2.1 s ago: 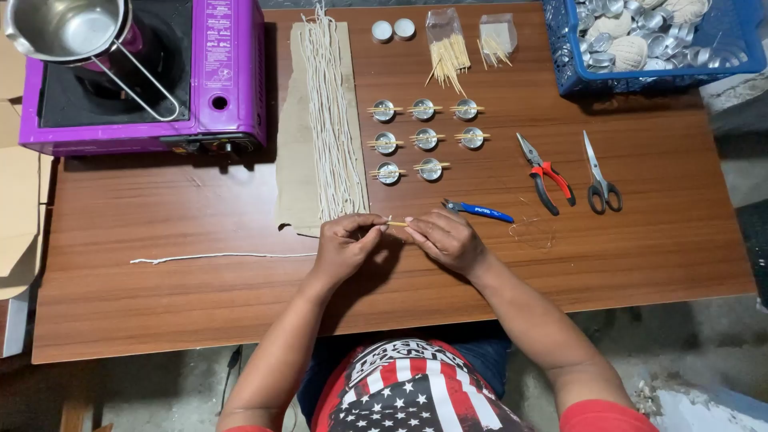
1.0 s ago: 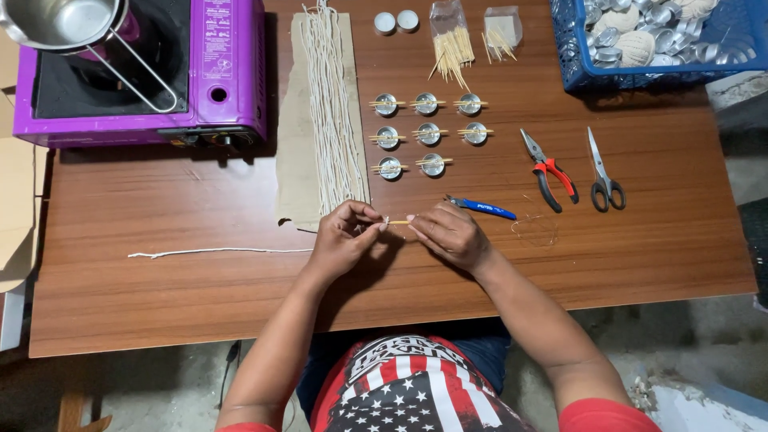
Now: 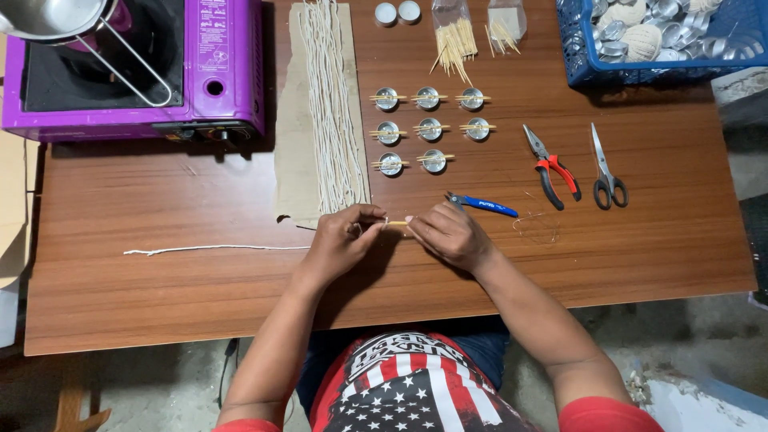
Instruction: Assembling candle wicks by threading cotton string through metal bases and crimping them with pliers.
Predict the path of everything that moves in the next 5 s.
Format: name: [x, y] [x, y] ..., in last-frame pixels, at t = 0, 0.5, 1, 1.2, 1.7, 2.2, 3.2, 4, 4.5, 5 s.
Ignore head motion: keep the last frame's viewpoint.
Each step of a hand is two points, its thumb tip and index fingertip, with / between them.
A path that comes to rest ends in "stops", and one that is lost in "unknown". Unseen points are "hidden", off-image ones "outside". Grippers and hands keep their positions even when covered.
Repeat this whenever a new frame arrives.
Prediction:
short wick with metal base: [386, 221] [390, 214] [389, 217] [389, 218] [386, 227] [387, 219] [386, 231] [389, 234] [393, 236] [397, 235]
left hand: [381, 226]/[383, 215] [388, 222]/[385, 215] [385, 222]/[386, 218] [384, 225]/[385, 217] [382, 226]/[384, 214] [382, 224]/[381, 217] [385, 233]/[381, 227] [386, 235]/[381, 230] [393, 236]/[386, 231] [395, 237]/[389, 232]

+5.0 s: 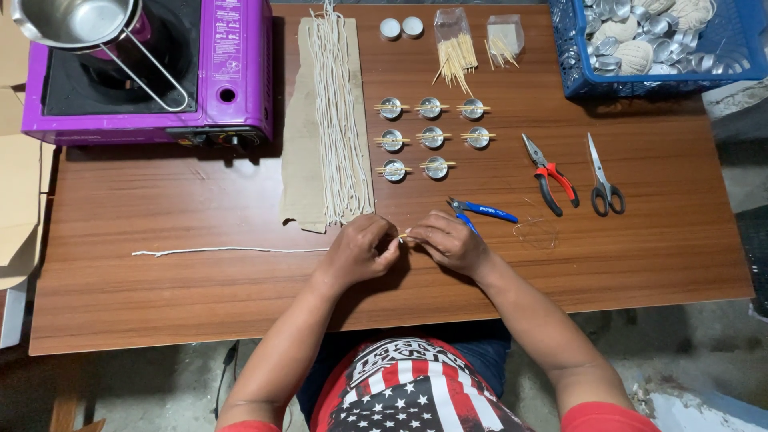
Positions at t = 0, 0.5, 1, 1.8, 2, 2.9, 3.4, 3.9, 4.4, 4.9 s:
right hand: [410, 235]/[407, 236] [408, 236]/[406, 236] [409, 236]/[404, 234] [408, 236]/[407, 230] [413, 234]/[414, 223] [414, 233]/[413, 233] [416, 229]/[413, 229] [416, 226]/[415, 223] stops

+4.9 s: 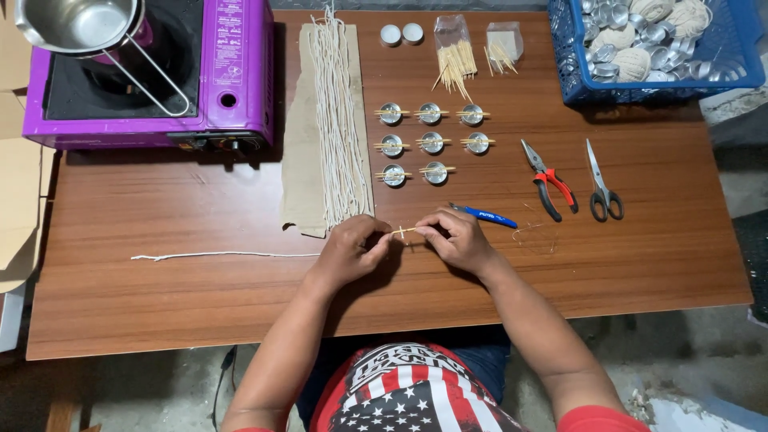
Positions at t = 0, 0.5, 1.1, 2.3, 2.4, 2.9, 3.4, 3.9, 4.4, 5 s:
wooden toothpick wick holder: [404, 229] [400, 225] [391, 214] [384, 205] stops
short wick with metal base: [402, 234] [397, 228] [387, 219] [380, 209] stops
aluminium tealight cup: hidden hidden hidden [615, 38] [591, 65] [503, 137] [495, 173] [482, 171] stops
red and black needle-nose pliers: [546, 176] [546, 176] [546, 176] [546, 176] [546, 176] [546, 176] [546, 176] [546, 176] [546, 176] [579, 166]
black-handled scissors: [601, 187] [601, 187] [601, 187] [601, 187] [601, 187] [601, 187] [601, 187] [601, 187] [601, 187] [617, 192]
left hand: [391, 237]/[389, 232] [384, 229]/[385, 225] [376, 222]/[376, 218] [369, 215]/[367, 214] stops
right hand: [417, 227]/[418, 228] [429, 219]/[428, 216] [566, 102]/[569, 97] [601, 47]/[618, 38] [577, 80]/[592, 69] [501, 152]/[502, 143] [492, 185]/[495, 176] [480, 186]/[490, 162] [510, 185]/[524, 165] [550, 171]/[557, 152]

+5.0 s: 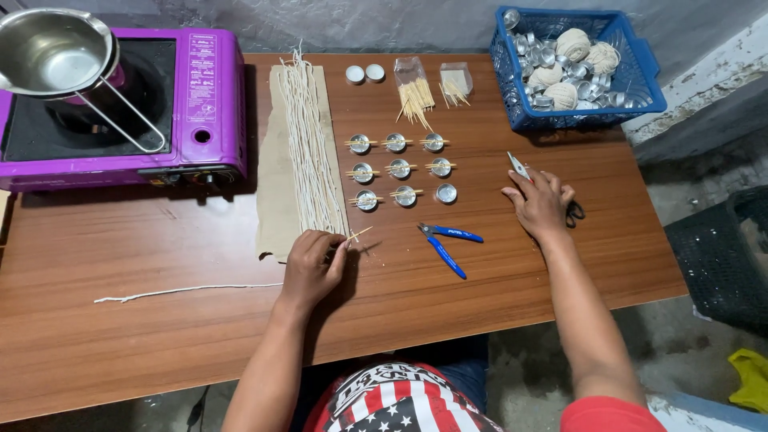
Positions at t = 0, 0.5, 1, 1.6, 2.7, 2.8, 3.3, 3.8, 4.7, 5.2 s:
wooden toothpick wick holder: [359, 233] [361, 235] [360, 234] [373, 245] [448, 193] stops
short wick with metal base: [356, 238] [357, 238] [356, 238] [371, 249] [446, 194] stops
black-handled scissors: [564, 204] [559, 201] [559, 201] [559, 201] [559, 201] [559, 201] [559, 201] [559, 201] [562, 198] [584, 186]
long white cotton string: [198, 287] [198, 287] [198, 287] [198, 287] [198, 287] [198, 287] [198, 287] [213, 287] [223, 285] [245, 286]
left hand: [347, 243]/[345, 240] [347, 244]/[347, 241] [346, 243]/[346, 240] [357, 252]/[360, 249] [347, 247]/[350, 243] [348, 247]/[350, 244] [329, 243]/[329, 240] [306, 285]/[304, 275] [315, 287]/[310, 283] [333, 276]/[330, 272]
right hand: [506, 190]/[510, 173] [489, 197]/[503, 180] [440, 204]/[456, 189] [394, 244]/[392, 239] [459, 192]/[458, 188] [459, 192]/[458, 188] [466, 194]/[465, 186] [490, 229]/[487, 225] [575, 211]/[580, 193] [588, 209]/[601, 191]

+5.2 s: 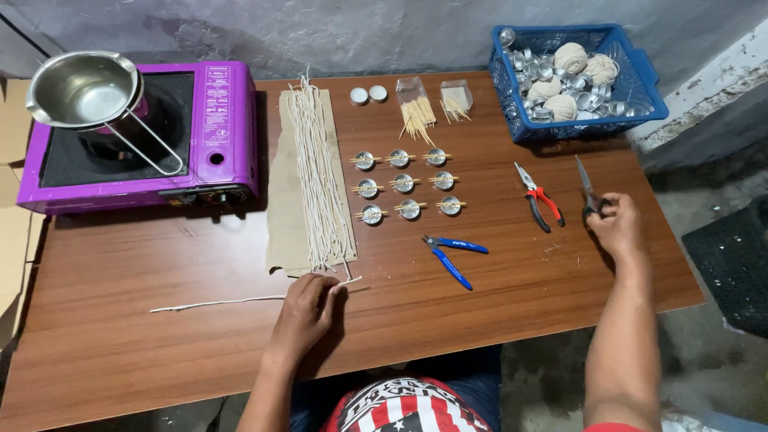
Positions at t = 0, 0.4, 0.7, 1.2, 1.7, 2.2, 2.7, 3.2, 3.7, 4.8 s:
black-handled scissors: [589, 194] [506, 235] [452, 275] [411, 321] [385, 322] [381, 320] [379, 320] stops
left hand: [339, 288]/[336, 284] [345, 285]/[345, 282] [343, 283]/[344, 278] [347, 281]/[343, 281] [355, 286]/[349, 283] [352, 287]/[347, 288] [351, 291]/[349, 289] stops
right hand: [594, 217]/[606, 199] [511, 266]/[510, 240] [443, 306]/[442, 275] [409, 341]/[404, 324] [385, 343]/[380, 332] [380, 342]/[375, 329] [377, 341]/[373, 327] [375, 340]/[371, 324] [375, 340]/[371, 325] [375, 341]/[371, 334]

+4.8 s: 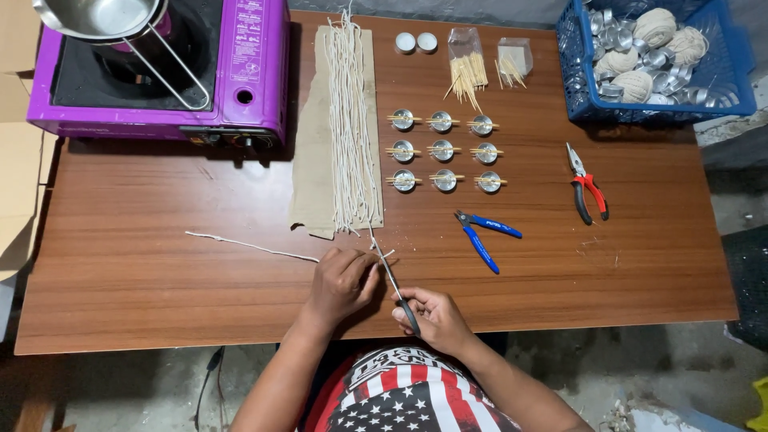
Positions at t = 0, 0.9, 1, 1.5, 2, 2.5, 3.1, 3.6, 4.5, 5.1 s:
black-handled scissors: [397, 290] [395, 290] [395, 290] [396, 292] [428, 275] [558, 222] [644, 190] [629, 185] [621, 186] [628, 191]
long white cotton string: [288, 254] [287, 255] [287, 255] [288, 255] [260, 245] stops
left hand: [375, 263]/[375, 260] [377, 268]/[377, 266] [377, 269]/[376, 267] [378, 269]/[376, 266] [358, 253]/[358, 252] [373, 257]/[377, 252] [390, 265]/[386, 259] [386, 264]/[394, 259] [391, 262]/[399, 254] [387, 256]/[399, 249]
right hand: [396, 313]/[391, 304] [391, 311]/[388, 302] [391, 311]/[390, 302] [392, 311]/[391, 302] [425, 300]/[422, 275] [548, 253]/[558, 218] [635, 212]/[644, 205] [630, 203]/[631, 191] [627, 198]/[623, 189] [631, 216]/[627, 205]

